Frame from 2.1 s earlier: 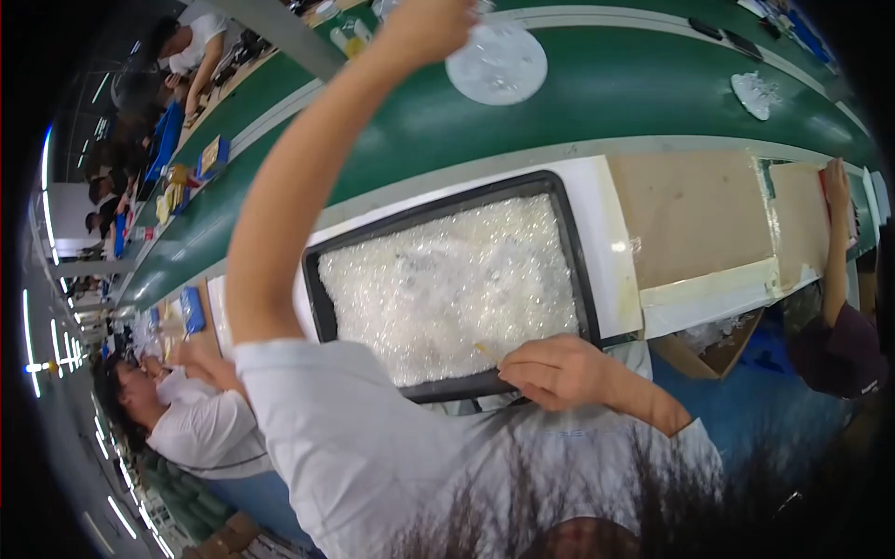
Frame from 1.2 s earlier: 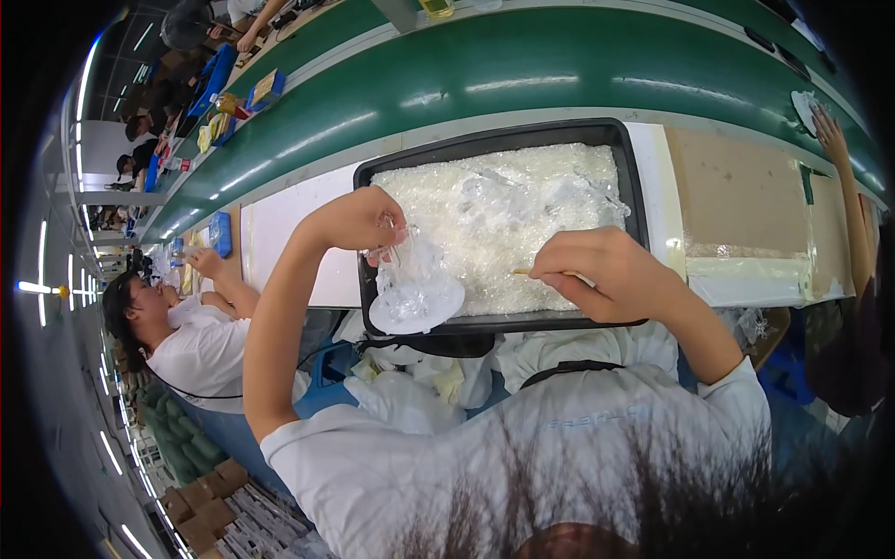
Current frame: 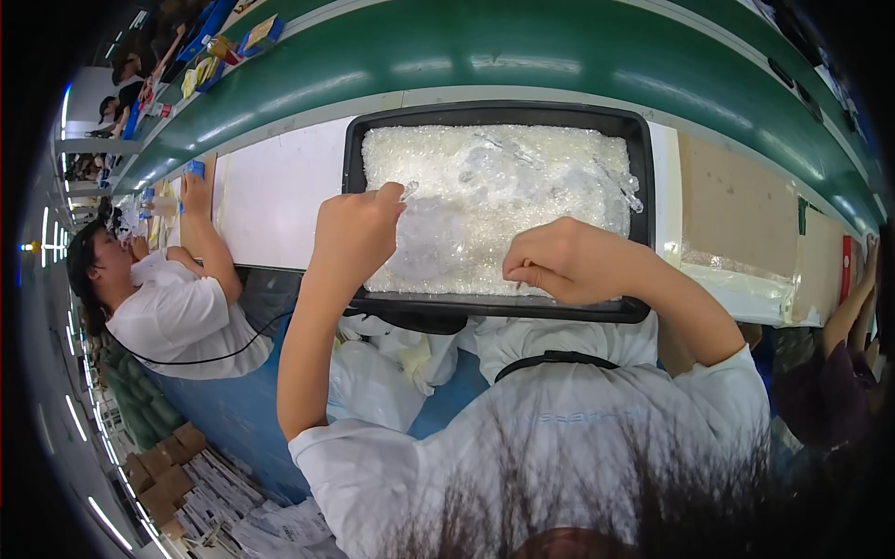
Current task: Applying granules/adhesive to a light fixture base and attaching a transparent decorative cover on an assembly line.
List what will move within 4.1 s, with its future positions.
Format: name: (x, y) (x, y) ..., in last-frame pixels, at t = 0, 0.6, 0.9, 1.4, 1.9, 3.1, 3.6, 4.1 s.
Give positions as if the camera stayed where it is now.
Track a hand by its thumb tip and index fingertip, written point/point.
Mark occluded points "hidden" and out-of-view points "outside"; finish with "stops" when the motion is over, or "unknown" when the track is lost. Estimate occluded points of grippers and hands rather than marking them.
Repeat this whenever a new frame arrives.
clear ornament with round white base: (418, 235) (419, 233) (421, 231) (419, 235) (415, 235) (425, 240) (411, 252) (419, 232)
thin wooden-handled brush: hidden (475, 253) (478, 265) (435, 205) (397, 154) (375, 150) (383, 183) (378, 155)
left hand: (398, 207)/(392, 203) (392, 206)/(387, 192) (395, 208)/(383, 207) (390, 209)/(380, 209) (397, 213)/(397, 197) (419, 186)/(405, 199) (438, 202)/(414, 197) (459, 209)/(448, 202)
right hand: (515, 271)/(509, 269) (506, 262)/(498, 261) (506, 275)/(497, 273) (412, 151)/(406, 149) (386, 142)/(389, 146) (362, 132)/(367, 140) (390, 153)/(390, 161) (393, 132)/(388, 144)

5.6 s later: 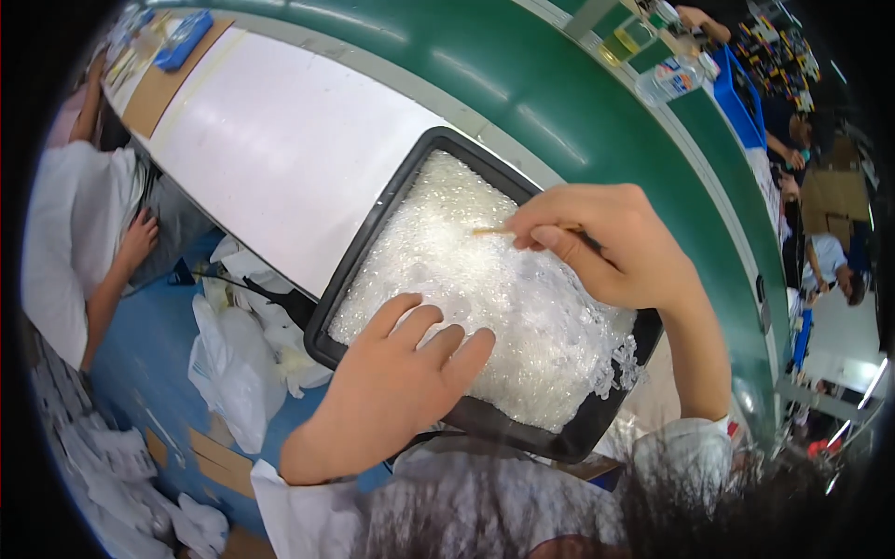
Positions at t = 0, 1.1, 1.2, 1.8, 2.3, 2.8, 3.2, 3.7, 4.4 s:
clear ornament with round white base: (417, 296) (419, 336) (422, 334) (411, 321) (438, 332) stops
clear ornament with round white base: (594, 356) (594, 356) (594, 356) (594, 356) (594, 356) (596, 368) (583, 352) (581, 336) (592, 338)
thin wooden-handled brush: (503, 231) (472, 235) (470, 258) (436, 273) (659, 429) (584, 464) (595, 452) (607, 446) (603, 454)
left hand: (450, 377)/(478, 353) (483, 366)/(471, 372) (482, 368)/(463, 383) (443, 364)/(420, 392) (518, 362)/(589, 319) (596, 333)/(598, 334) (555, 325)/(571, 318) (539, 329)/(573, 325) (542, 329)/(572, 333)
right hand: (541, 240)/(523, 236) (524, 250)/(504, 242) (524, 268)/(503, 260) (484, 291)/(461, 284) (673, 458)/(662, 443) (592, 471)/(592, 468) (608, 457)/(599, 453) (621, 449)/(612, 446) (614, 456)/(611, 453)

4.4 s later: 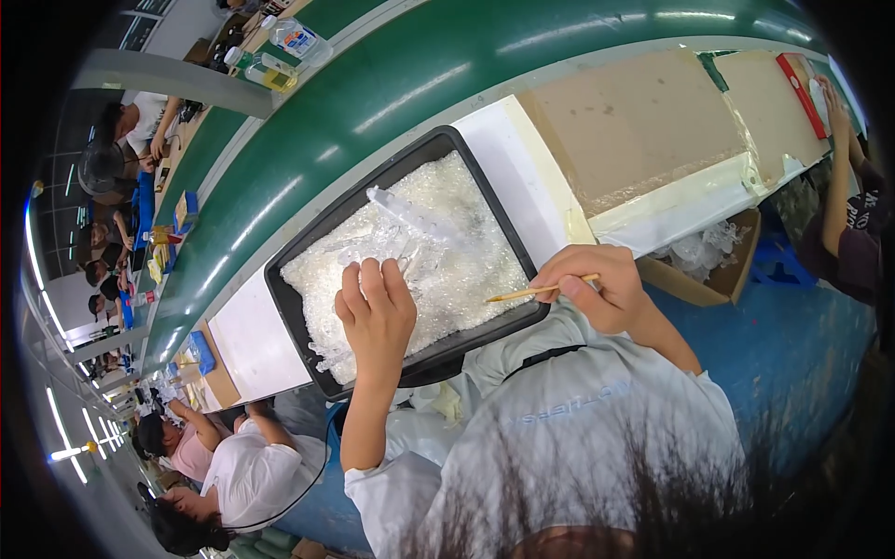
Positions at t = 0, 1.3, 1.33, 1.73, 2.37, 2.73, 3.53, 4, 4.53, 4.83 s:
clear ornament with round white base: (413, 235) (415, 244) (418, 244) (417, 245) (417, 246) (422, 251) (398, 272) (405, 270) (415, 269) (416, 265)
thin wooden-handled brush: (536, 291) (540, 279) (541, 279) (538, 278) (541, 276) (543, 275) (524, 262) (514, 214) (477, 222) (456, 245)
left hand: (382, 275)/(383, 260) (399, 289)/(389, 273) (400, 291)/(390, 275) (398, 294)/(389, 280) (400, 302)/(390, 284) (401, 299)/(393, 284) (398, 319)/(367, 292) (434, 338)/(390, 303) (415, 314)/(391, 282) (414, 312)/(388, 281)
right hand: (560, 277)/(548, 279) (572, 264)/(554, 268) (573, 263)/(555, 267) (571, 264)/(552, 268) (576, 264)/(555, 268) (580, 265)/(557, 268) (564, 267)/(546, 257) (566, 234)/(545, 224) (519, 256)/(501, 244) (520, 245)/(504, 236)

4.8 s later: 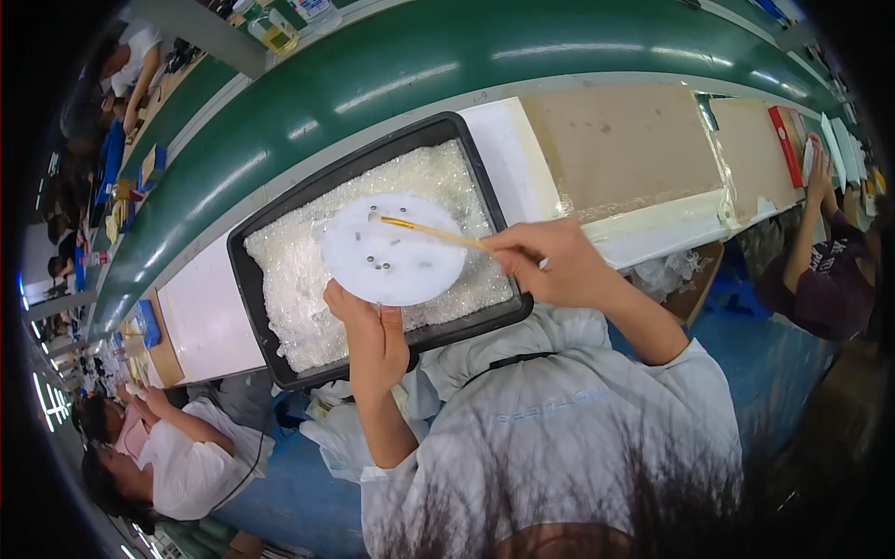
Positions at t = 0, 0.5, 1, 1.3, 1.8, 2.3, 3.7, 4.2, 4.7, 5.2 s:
clear ornament with round white base: (394, 252) (387, 250) (391, 246) (381, 251) (390, 254) (366, 256) (368, 269) (384, 278) stops
thin wooden-handled brush: (445, 235) (469, 181) (493, 155) (455, 235) (457, 240) (448, 235) (461, 258) (496, 223) (462, 228) (430, 232)
left hand: (388, 301)/(363, 265) (380, 296)/(354, 257) (414, 305)/(369, 245) (386, 318)/(351, 256) (381, 312)/(357, 261) (362, 316)/(360, 282) (364, 293)/(331, 269) (361, 295)/(339, 271) (348, 285)/(340, 267) (350, 276)/(345, 255)
right hand: (511, 243)/(495, 232) (516, 230)/(505, 219) (519, 242)/(504, 230) (520, 253)/(510, 244) (522, 248)/(511, 241) (509, 257)/(504, 258) (505, 287)/(502, 293) (541, 267)/(533, 273) (518, 251)/(517, 256) (513, 184)/(507, 182)

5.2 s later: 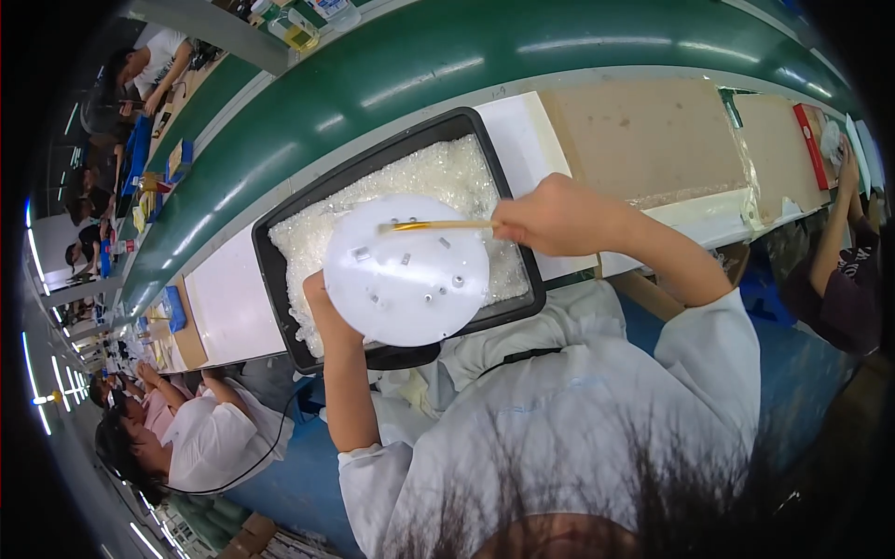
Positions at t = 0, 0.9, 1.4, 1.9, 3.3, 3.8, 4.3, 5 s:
clear ornament with round white base: (407, 271) (407, 267) (409, 275) (421, 295) (397, 230) (437, 227) (441, 200) (422, 222)
thin wooden-handled brush: (445, 225) (440, 213) (413, 198) (451, 58) (596, 142) (492, 118) (535, 86) (574, 189)
left hand: (369, 265)/(365, 246) (361, 250)/(365, 221) (340, 246)/(371, 222) (354, 264)/(374, 243) (343, 261)/(332, 256) (385, 229)/(379, 227) (396, 212)/(385, 209) (409, 267)/(390, 228)
right hand: (527, 179)/(521, 176) (499, 187)/(496, 186) (474, 166)/(470, 160) (455, 149)/(449, 145) (538, 246)/(536, 257) (495, 195)/(500, 208) (503, 180)/(525, 184) (491, 219)/(519, 214)

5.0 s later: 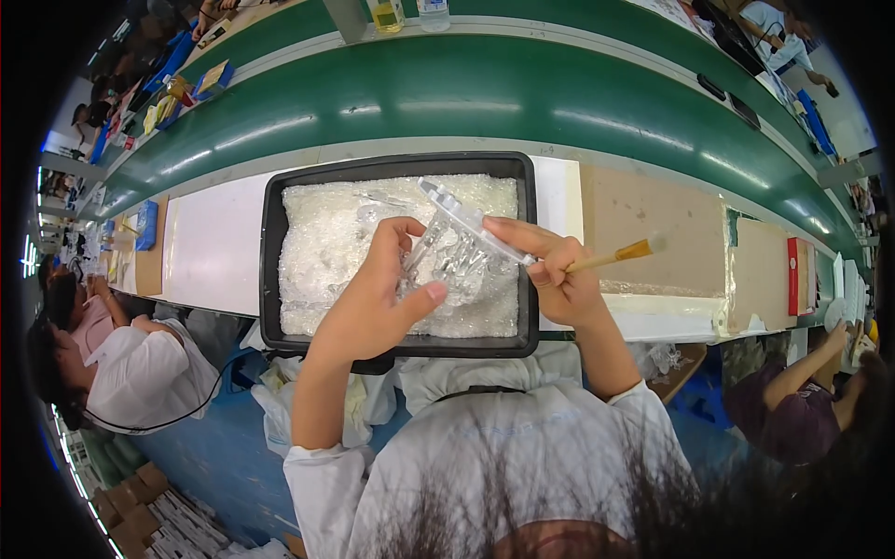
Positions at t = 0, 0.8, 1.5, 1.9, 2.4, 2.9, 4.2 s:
clear ornament with round white base: (461, 240) (455, 229) (429, 222) (425, 229) (433, 230) (455, 241) (470, 275)
thin wooden-handled brush: (604, 260) (569, 245) (543, 250) (527, 253) hidden hidden (500, 181)
left hand: (432, 277)/(423, 234) (428, 257)/(427, 261) (418, 267)/(409, 251) (412, 277)/(403, 263) (418, 274)/(411, 259) (427, 274)/(428, 259) (450, 267)/(465, 224)
right hand: (526, 261)/(550, 265) (521, 261)/(549, 272) (573, 313)/(561, 342) (528, 327)/(536, 345) (526, 329)/(529, 361) (523, 369)/(553, 384) (543, 159)/(544, 159)

